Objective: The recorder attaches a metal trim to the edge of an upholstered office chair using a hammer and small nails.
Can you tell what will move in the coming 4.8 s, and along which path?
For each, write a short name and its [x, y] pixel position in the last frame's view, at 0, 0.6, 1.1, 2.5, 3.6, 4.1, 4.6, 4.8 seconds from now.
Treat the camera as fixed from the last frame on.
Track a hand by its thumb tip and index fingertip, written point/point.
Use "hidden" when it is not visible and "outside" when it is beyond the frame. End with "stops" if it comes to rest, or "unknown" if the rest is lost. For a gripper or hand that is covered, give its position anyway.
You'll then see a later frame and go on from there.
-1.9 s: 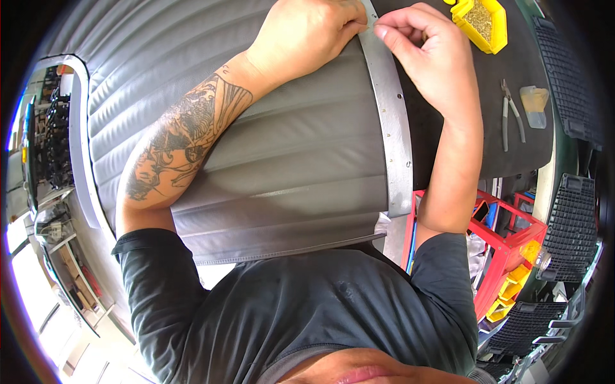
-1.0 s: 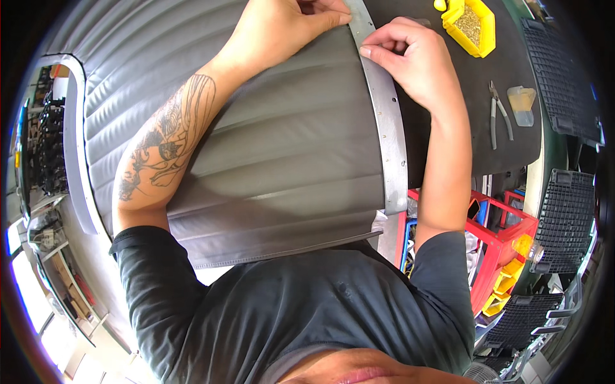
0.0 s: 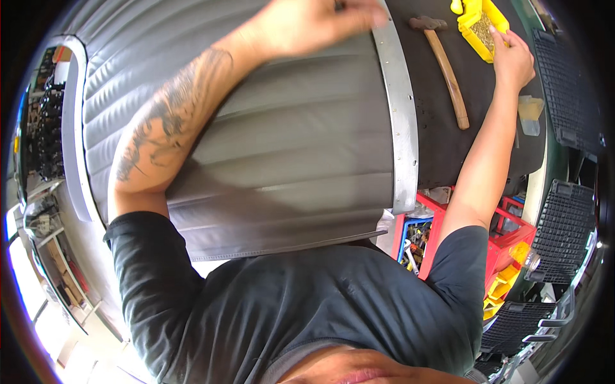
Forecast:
wooden-handled hammer: [445, 65] [445, 65] [445, 65] [436, 54] [430, 45] stops
yellow-handled screwdriver: [456, 3] [456, 3] [456, 3] outside outside outside [292, 9] [293, 17]
left hand: [373, 16]/[372, 15] outside outside outside outside [262, 15]/outside [282, 35]/[291, 14] [275, 47]/[288, 27]
right hand: [494, 25]/[503, 30] [500, 21]/[504, 25] [500, 20]/[502, 21] [426, 92]/[446, 75] [410, 94]/[426, 56] [411, 94]/[421, 61] [409, 95]/[416, 67] [409, 96]/[414, 70]

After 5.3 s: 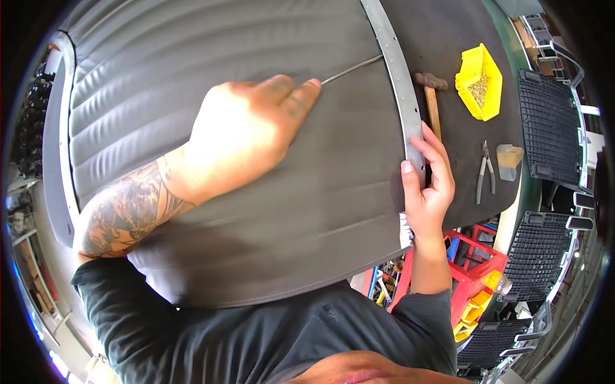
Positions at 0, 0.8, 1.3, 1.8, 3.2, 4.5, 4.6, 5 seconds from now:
wooden-handled hammer: [432, 108] [432, 108] [432, 108] [432, 108] [432, 108] [439, 102] [469, 95] [423, 70]
yellow-handled screwdriver: [325, 82] [312, 82] [312, 85] [317, 92] [333, 127] [329, 132] stops
left hand: [287, 106]/[311, 81] [289, 106]/[304, 80] [293, 109]/[302, 79] [298, 110]/[309, 90] [304, 147]/[322, 121] [300, 149]/[316, 131] [299, 149]/[315, 131] [304, 153]/[319, 132]
right hand: [409, 160]/[414, 139] [409, 164]/[413, 148] [410, 162]/[413, 148] [410, 159]/[414, 145] [411, 157]/[427, 134] [454, 151]/[463, 123] [460, 142]/[471, 116] [443, 112]/[455, 83]

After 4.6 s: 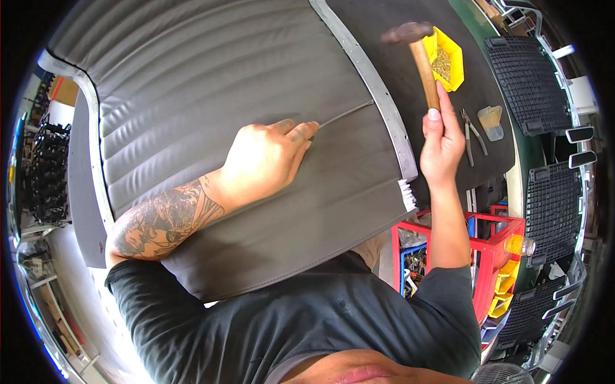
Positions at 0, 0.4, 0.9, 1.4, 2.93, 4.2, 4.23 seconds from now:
wooden-handled hammer: [424, 69] [383, 63] [387, 37] [519, 65] [406, 102] [386, 61] [395, 55]
right hand: [426, 107]/[429, 84] [406, 88]/[408, 63] [415, 66]/[418, 38] [501, 109]/[515, 77] [431, 144]/[437, 118] [416, 97]/[421, 73] [428, 92]/[437, 66]

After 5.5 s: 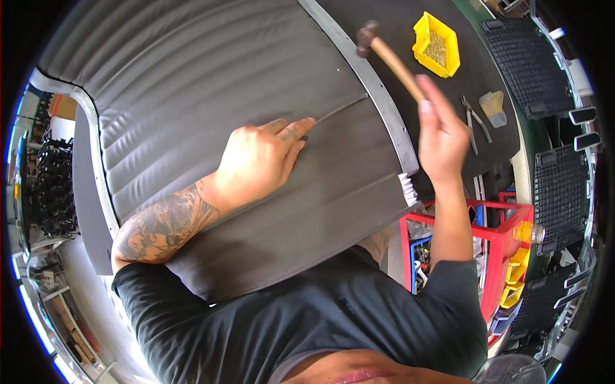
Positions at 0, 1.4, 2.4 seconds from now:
wooden-handled hammer: [395, 65] [530, 185] [429, 102]
yellow-handled screwdriver: [317, 121] [313, 122] [278, 120]
left hand: [293, 144]/[307, 121] [296, 145]/[309, 122] [295, 52]/[312, 44]
right hand: [426, 103]/[428, 78] [484, 206]/[500, 171] [438, 126]/[442, 117]

